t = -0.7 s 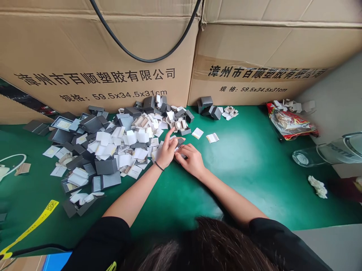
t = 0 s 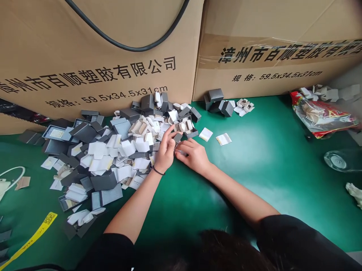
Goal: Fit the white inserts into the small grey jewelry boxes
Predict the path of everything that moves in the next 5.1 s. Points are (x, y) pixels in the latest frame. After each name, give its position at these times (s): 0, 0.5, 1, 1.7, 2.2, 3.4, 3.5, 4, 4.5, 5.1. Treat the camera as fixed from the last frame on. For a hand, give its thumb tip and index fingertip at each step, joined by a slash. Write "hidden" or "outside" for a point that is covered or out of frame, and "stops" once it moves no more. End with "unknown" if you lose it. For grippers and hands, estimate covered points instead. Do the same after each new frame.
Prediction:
small grey jewelry box with white lining: (178, 144) (174, 145) (177, 151) (185, 142) (182, 145) (186, 149) (184, 149) (181, 149) (183, 152) (184, 149)
left hand: (173, 140)/(174, 126) (168, 136)/(167, 125) (165, 137)/(174, 129) (181, 141)/(182, 137) (179, 146)/(177, 139) (180, 147)/(179, 152) (180, 146)/(177, 152) (175, 144)/(171, 155) (176, 145)/(173, 156) (178, 146)/(177, 153)
right hand: (177, 151)/(176, 153) (179, 156)/(173, 153) (184, 148)/(185, 154) (189, 140)/(191, 142) (185, 144)/(184, 143) (187, 146)/(191, 154) (186, 144)/(192, 153) (184, 145)/(191, 155) (185, 147)/(192, 156) (187, 144)/(191, 151)

